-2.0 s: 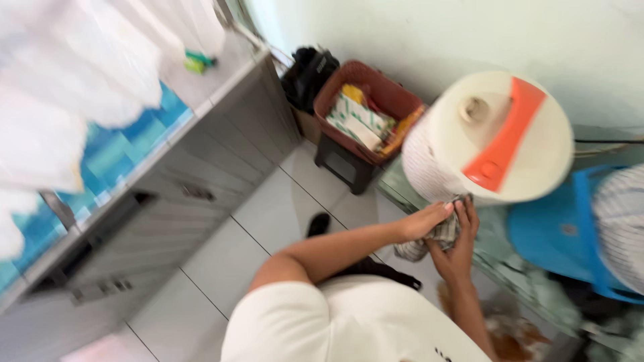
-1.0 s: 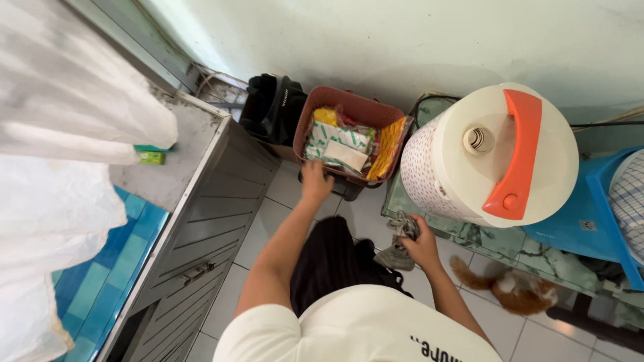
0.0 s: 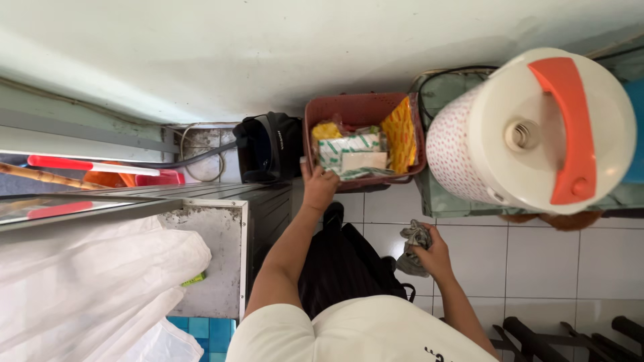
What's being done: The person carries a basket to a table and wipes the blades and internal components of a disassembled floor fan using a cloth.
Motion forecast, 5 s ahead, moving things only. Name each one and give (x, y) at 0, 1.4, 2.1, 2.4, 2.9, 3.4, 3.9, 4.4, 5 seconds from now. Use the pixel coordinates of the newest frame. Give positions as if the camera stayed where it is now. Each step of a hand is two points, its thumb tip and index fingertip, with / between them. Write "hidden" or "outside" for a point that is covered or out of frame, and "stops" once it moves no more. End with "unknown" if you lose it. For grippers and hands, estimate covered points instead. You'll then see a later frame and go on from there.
red-brown plastic basket: (364, 141) outside hidden outside outside outside outside outside outside
grey checked cloth: (415, 246) outside hidden hidden outside outside outside outside outside
white and green-printed plastic bag packs: (353, 155) (481, 300) outside outside outside outside outside outside outside
small yellow plastic bag pack: (326, 132) (436, 252) outside outside outside outside outside outside outside
left hand: (338, 184)/(335, 184) outside outside outside outside outside outside outside outside
right hand: (411, 247)/(418, 226) outside outside outside outside outside outside outside outside

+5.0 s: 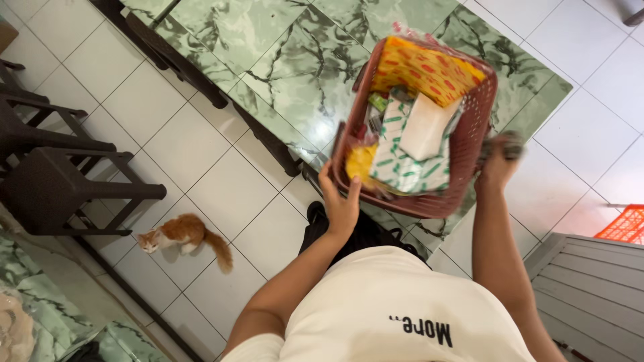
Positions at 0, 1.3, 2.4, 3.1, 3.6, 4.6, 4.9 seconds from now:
red-brown plastic basket: (415, 128) (413, 107) (414, 101) (447, 115) stops
grey checked cloth: (500, 150) (506, 129) stops
white and green-printed plastic bag packs: (415, 141) (413, 129) (411, 115) (363, 133) (356, 143) (342, 139) (331, 126)
small yellow plastic bag pack: (361, 164) (429, 162) (429, 162) (429, 162) (429, 162) (429, 162) (414, 167)
left hand: (357, 179)/(330, 162) (354, 155)/(348, 121) (396, 150)/(371, 109) (318, 144)/(339, 127) (328, 157)/(346, 141) (324, 143)/(320, 126) (306, 132)/(302, 115)
right hand: (502, 138)/(500, 138) (394, 115)/(414, 117) (413, 122)/(422, 115) (370, 171)/(342, 151) (368, 163)/(354, 138) (394, 124)/(382, 108) (419, 157)/(401, 133)

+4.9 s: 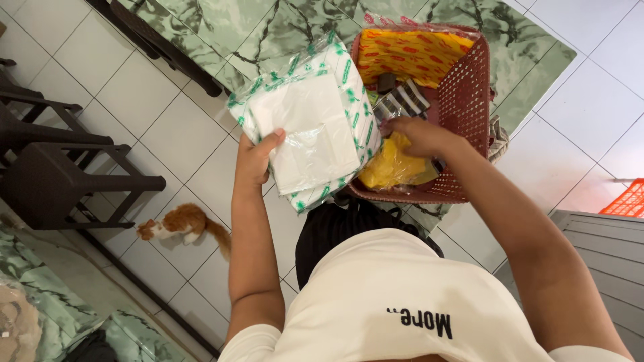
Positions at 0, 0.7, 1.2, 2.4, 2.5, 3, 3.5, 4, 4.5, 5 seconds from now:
white and green-printed plastic bag packs: (307, 125) (308, 121) (294, 106) (296, 110) (295, 109) (289, 103) (287, 97) (287, 101) (273, 91) (274, 66)
small yellow plastic bag pack: (395, 164) (422, 99) (419, 173) (402, 177) stops
black-and-white striped bag pack: (402, 102) (402, 102) (402, 102) (386, 143) (386, 150) (383, 145) (393, 135) (391, 135) stops
left hand: (280, 133)/(277, 114) (275, 130)/(270, 113) (268, 119)/(261, 102) (267, 119)/(260, 104) (266, 118)/(262, 104) (263, 118)/(259, 105) (258, 117)/(249, 103) (259, 115)/(253, 103) (247, 102)/(233, 87) (246, 79)/(233, 63)
right hand: (403, 151)/(385, 126) (443, 103)/(444, 97) (423, 162)/(410, 148) (408, 142)/(414, 135) (412, 151)/(417, 141) (408, 155)/(410, 143) (400, 124)/(410, 130) (401, 125)/(419, 107) (401, 124)/(412, 121) (403, 82)/(403, 79)

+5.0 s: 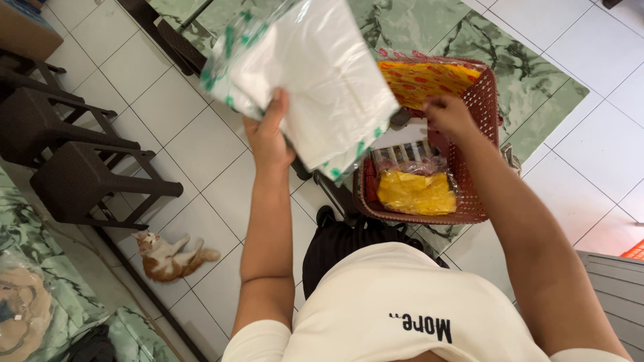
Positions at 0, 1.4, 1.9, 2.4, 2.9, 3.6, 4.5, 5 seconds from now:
red-brown plastic basket: (428, 139) (428, 139) (428, 139) (428, 139) (462, 149) (458, 143) (458, 139) (490, 151)
grey checked cloth: (510, 160) (510, 160) (510, 160) (510, 160) (524, 176) (521, 141) (518, 172) (569, 180)
white and green-printed plastic bag packs: (305, 85) (425, 142) (429, 149) (421, 154) (448, 155) (447, 151) (451, 147) (473, 159)
small yellow plastic bag pack: (417, 192) (417, 192) (417, 192) (417, 192) (451, 210) (455, 207) (458, 202) (476, 216)
left hand: (278, 96)/(267, 81) (404, 128)/(394, 101) (404, 124)/(406, 92) (410, 174)/(416, 157) (397, 171)/(386, 141) (389, 167)/(386, 141) (392, 162)/(391, 135) (417, 157)/(398, 137)
right hand: (424, 106)/(424, 102) (458, 161)/(456, 146) (466, 172)/(462, 149) (556, 135)/(548, 136) (471, 191)/(498, 163) (527, 143)/(523, 129) (531, 178)/(535, 168) (599, 177)/(587, 166)

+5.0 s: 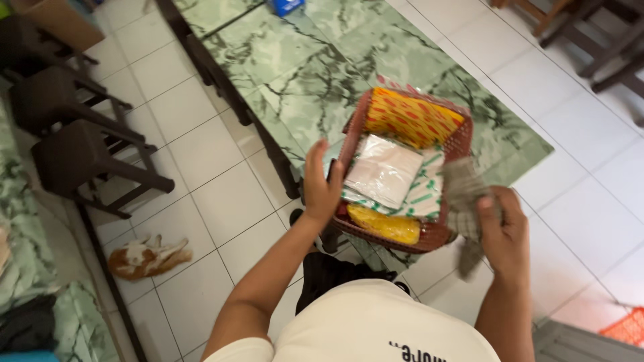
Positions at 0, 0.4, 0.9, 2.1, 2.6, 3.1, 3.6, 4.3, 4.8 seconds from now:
red-brown plastic basket: (402, 169) (387, 169) (391, 160) (384, 167) (374, 130) (363, 126) (363, 126) (363, 141) (363, 170)
grey checked cloth: (466, 206) (328, 162) (314, 147) (315, 174) (341, 179) (391, 215) (429, 197) (480, 175) (360, 188)
white and green-printed plastic bag packs: (392, 176) (378, 173) (384, 168) (377, 174) (368, 138) (358, 139) (358, 139) (354, 149) (349, 167)
small yellow plastic bag pack: (384, 224) (380, 228) (370, 217) (370, 224) (376, 186) (362, 179) (377, 179) (364, 191) (351, 223)
left hand: (341, 163)/(329, 143) (335, 174)/(330, 156) (340, 166)/(342, 160) (330, 204)/(334, 198) (347, 163)/(347, 168) (404, 185)/(411, 170) (356, 194)/(349, 190) (358, 177)/(352, 165) (349, 170)/(341, 179)
right hand: (481, 202)/(479, 195) (398, 214)/(397, 180) (393, 223)/(392, 214) (394, 223)/(395, 217) (405, 167)/(413, 172) (377, 218)/(412, 192) (426, 197)/(425, 193) (470, 179)/(481, 166) (375, 200)/(373, 175)

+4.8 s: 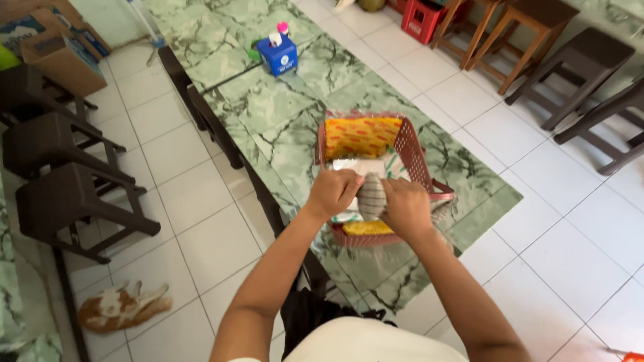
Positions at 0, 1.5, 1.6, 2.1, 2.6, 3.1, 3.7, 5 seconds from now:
red-brown plastic basket: (374, 179) (365, 179) (369, 179) (371, 180) (346, 174) (349, 173) (347, 174) (356, 165)
grey checked cloth: (372, 196) (391, 163) (356, 166) (365, 159) (402, 153) (424, 161) (368, 149) (327, 158)
white and green-printed plastic bag packs: (362, 176) (350, 179) (342, 184) (345, 187) (337, 179) (335, 178) (337, 181) (367, 168)
small yellow plastic bag pack: (366, 228) (365, 217) (361, 222) (365, 222) (346, 213) (348, 214) (349, 214) (336, 208)
left hand: (362, 178)/(354, 189) (323, 167)/(336, 192) (325, 167)/(337, 189) (323, 164)/(334, 185) (325, 148)/(324, 163) (320, 147)/(317, 163) (321, 148)/(322, 162) (316, 153)/(313, 135)
right hand: (385, 209)/(382, 186) (380, 169)/(393, 163) (359, 175)/(370, 179) (362, 165)/(377, 146) (402, 154)/(408, 148) (435, 154)/(430, 152) (360, 154)/(369, 156) (316, 160)/(329, 132)

